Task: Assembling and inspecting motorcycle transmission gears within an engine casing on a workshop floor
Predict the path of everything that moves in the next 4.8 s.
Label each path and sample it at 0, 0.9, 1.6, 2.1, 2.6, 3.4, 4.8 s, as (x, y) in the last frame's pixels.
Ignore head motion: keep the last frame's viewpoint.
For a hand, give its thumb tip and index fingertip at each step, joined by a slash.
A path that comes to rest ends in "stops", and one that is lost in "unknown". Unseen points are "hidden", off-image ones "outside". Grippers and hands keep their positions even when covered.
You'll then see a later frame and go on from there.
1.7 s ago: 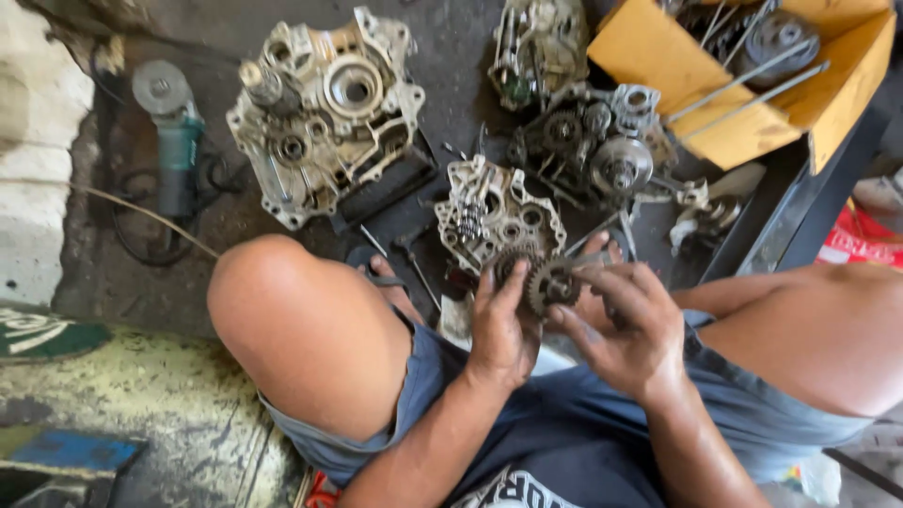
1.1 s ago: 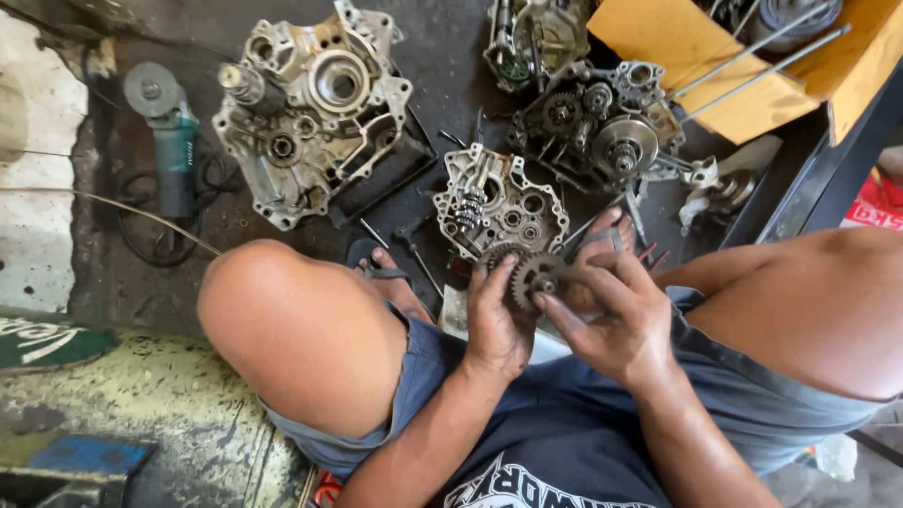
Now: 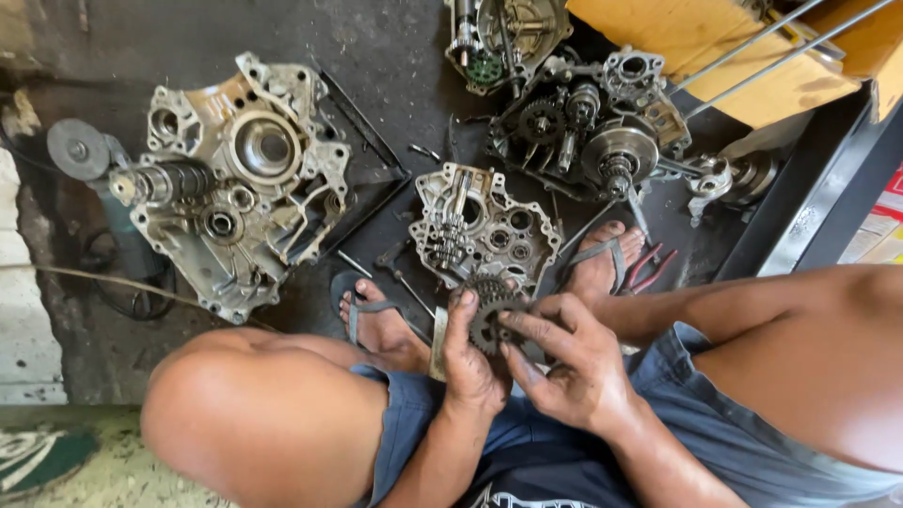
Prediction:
transmission gear shaft assembly: (495, 313) (497, 343) (493, 353) (488, 362) (487, 350) (485, 381) (466, 370)
left hand: (470, 298)/(487, 288) (476, 310)/(488, 294) (470, 312)/(479, 300) (455, 316)/(479, 303) (450, 321)/(475, 309) (404, 371)/(527, 386) (430, 363)/(470, 343)
right hand: (510, 348)/(507, 315) (494, 392)/(518, 334) (490, 404)/(510, 351) (494, 409)/(518, 357) (564, 327)/(550, 303) (563, 351)/(541, 330) (637, 422)/(638, 350)

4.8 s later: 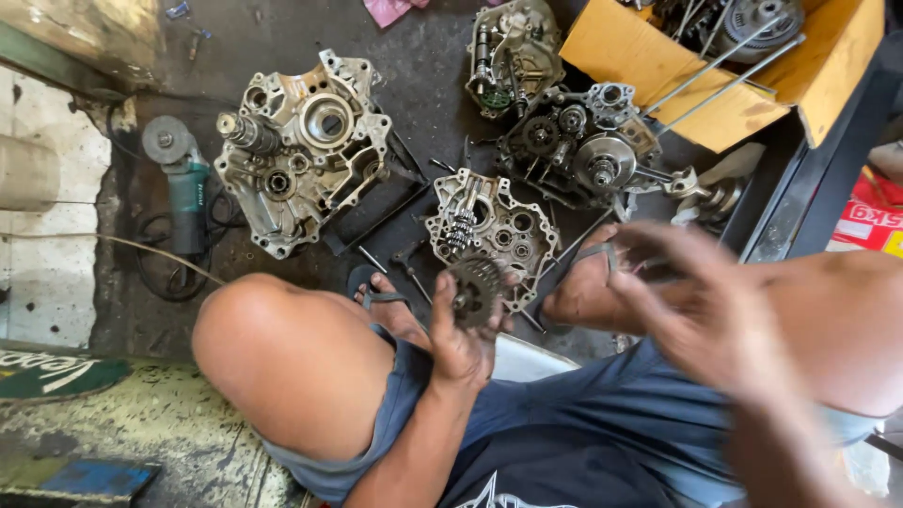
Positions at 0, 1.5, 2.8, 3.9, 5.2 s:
transmission gear shaft assembly: (477, 291) (480, 211) (514, 217) (521, 251) (528, 239)
dark crankcase half with crankshaft and long studs: (581, 144) (578, 162) (602, 169) (614, 163) (614, 163)
left hand: (448, 278)/(481, 271) (494, 204)/(472, 208) (544, 230)/(492, 199) (552, 241)/(506, 189) (560, 244)/(522, 190)
right hand: (618, 284)/(617, 232) (590, 173)/(582, 111) (636, 192)/(604, 101) (548, 250)/(529, 252) (543, 236)/(527, 233)

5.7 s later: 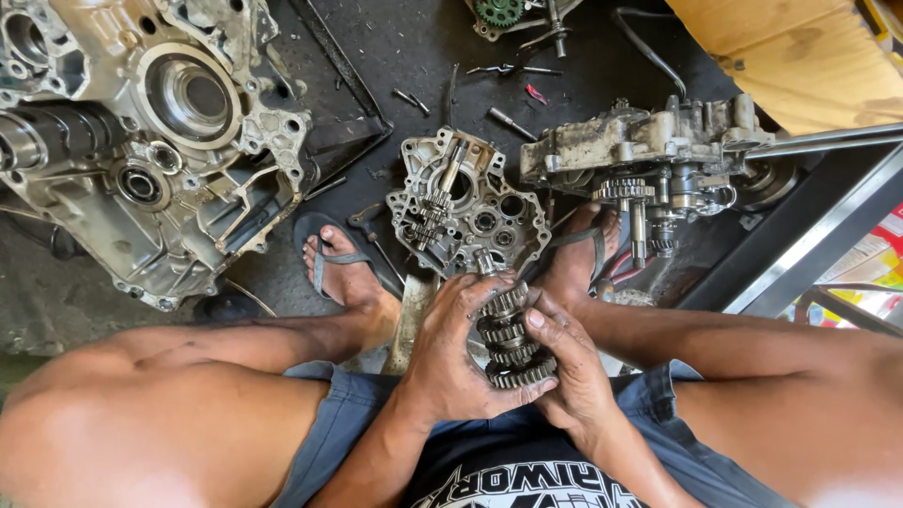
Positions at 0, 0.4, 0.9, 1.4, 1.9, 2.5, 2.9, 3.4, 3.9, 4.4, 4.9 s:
transmission gear shaft assembly: (509, 334) (508, 335) (518, 365) (504, 388) (490, 389) (495, 394) (503, 408) (502, 390) (497, 394) (465, 372) (477, 394)
left hand: (551, 376)/(509, 284) (547, 392)/(506, 286) (548, 433)/(514, 321) (538, 436)/(497, 341) (527, 447)/(489, 364) (527, 445)/(484, 359) (535, 460)/(491, 382) (532, 457)/(488, 378) (553, 477)/(508, 402) outside/(387, 388) (485, 502)/(394, 454)
right hand: (528, 316)/(508, 288) (529, 310)/(511, 297) (537, 338)/(523, 328) (518, 362)/(512, 353) (502, 360)/(492, 349) (509, 365)/(490, 351) (526, 362)/(513, 366) (522, 343)/(505, 339) (524, 335)/(510, 330) (537, 316)/(521, 315) (528, 303)/(503, 290)

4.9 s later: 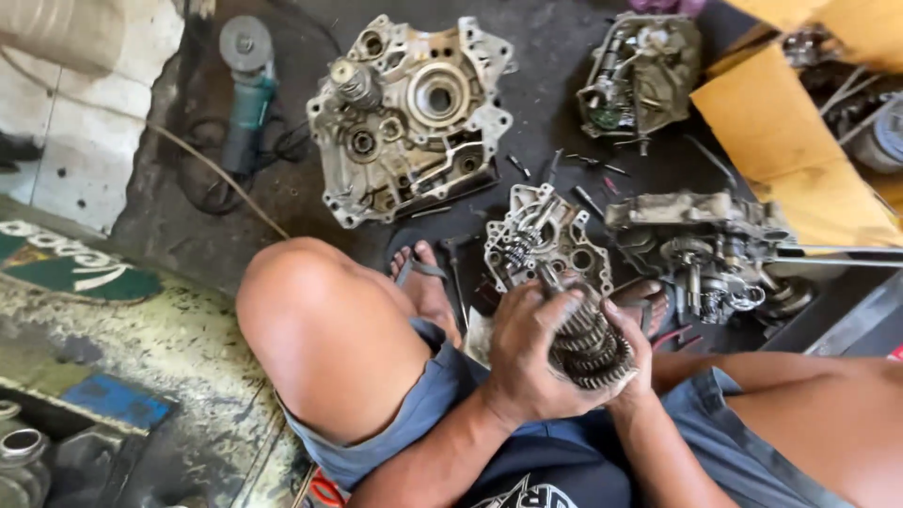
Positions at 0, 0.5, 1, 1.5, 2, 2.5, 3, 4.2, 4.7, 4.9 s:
transmission gear shaft assembly: (586, 340) (560, 311) (555, 333) (551, 347) (593, 335) (588, 320) (597, 311) (602, 299) (617, 315) (613, 316)
left hand: (624, 367)/(577, 295) (552, 297)/(550, 287) (515, 310)/(580, 325) (508, 330)/(584, 320) (619, 361)/(601, 302) (629, 351)/(591, 283) (648, 334)/(606, 256) (633, 329)/(597, 259) (654, 349)/(621, 263) (652, 347)/(623, 265)
right hand: (617, 302)/(590, 297) (615, 316)/(608, 313) (631, 319)/(628, 316) (644, 333)/(643, 327) (621, 334)/(604, 326) (627, 314)/(602, 311) (639, 309)/(607, 309) (652, 301)/(613, 299) (653, 303)/(619, 303) (644, 306)/(617, 305)

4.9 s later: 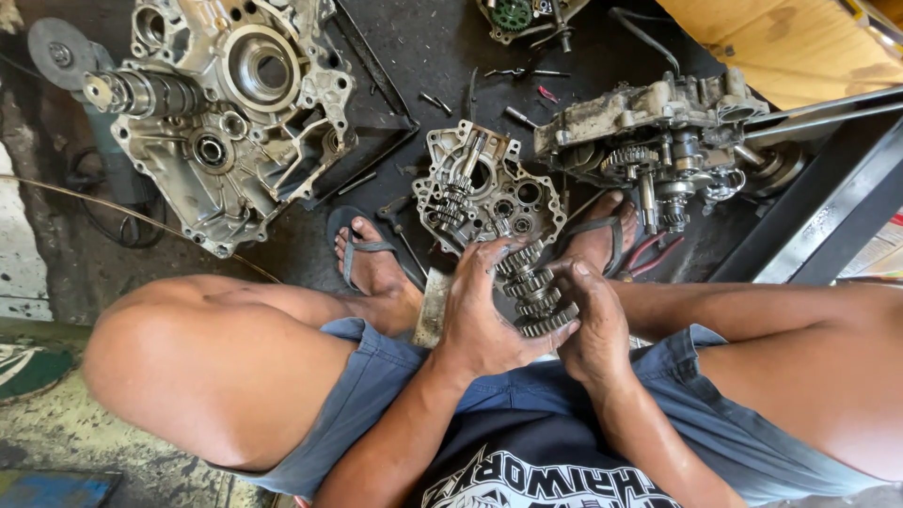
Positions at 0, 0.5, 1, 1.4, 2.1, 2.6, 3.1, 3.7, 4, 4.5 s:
transmission gear shaft assembly: (531, 291) (530, 289) (524, 280) (521, 277) (521, 278) (508, 265) (513, 258) stops
left hand: (567, 327)/(517, 242) (570, 322)/(520, 244) (554, 321)/(505, 230) (540, 316)/(507, 237) (547, 320)/(504, 232) (547, 301)/(497, 226) (559, 283)/(508, 222) stops
right hand: (572, 263)/(546, 265) (564, 266)/(543, 267) (572, 262)/(540, 262) (544, 261)/(529, 265) (565, 274)/(545, 272) (562, 283)/(543, 277) (560, 275)/(547, 280) (566, 273)/(551, 275) stops

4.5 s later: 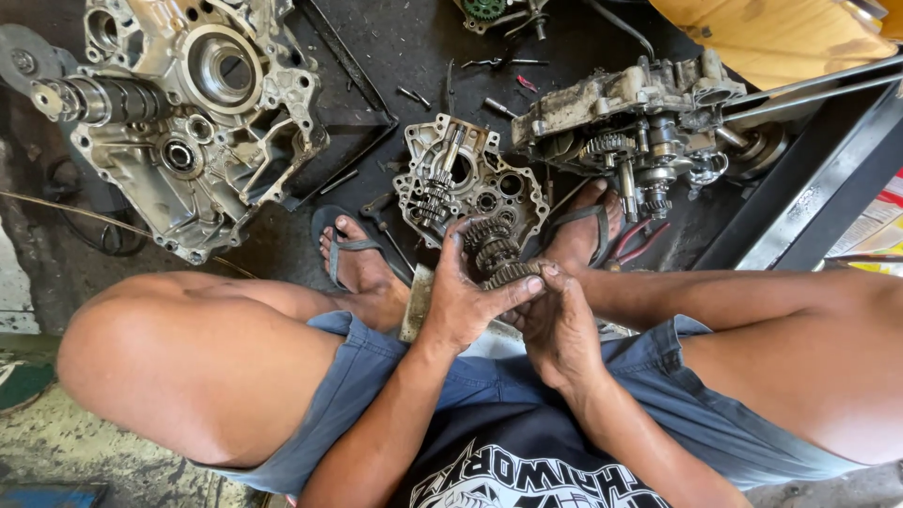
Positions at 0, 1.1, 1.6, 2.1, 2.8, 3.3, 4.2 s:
transmission gear shaft assembly: (498, 255) (509, 256) (508, 271) (501, 307) (483, 292) (470, 280) (471, 296)
left hand: (537, 285)/(483, 214) (541, 296)/(501, 221) (538, 308)/(497, 230) (539, 349)/(478, 266) (521, 321)/(474, 258) (516, 305)/(459, 247) (518, 341)/(442, 272)
right hand: (547, 268)/(532, 269) (549, 278)/(541, 278) (546, 289)/(536, 288) (550, 313)/(532, 297) (527, 297)/(516, 294) (519, 288)/(512, 284) (534, 289)/(513, 273)

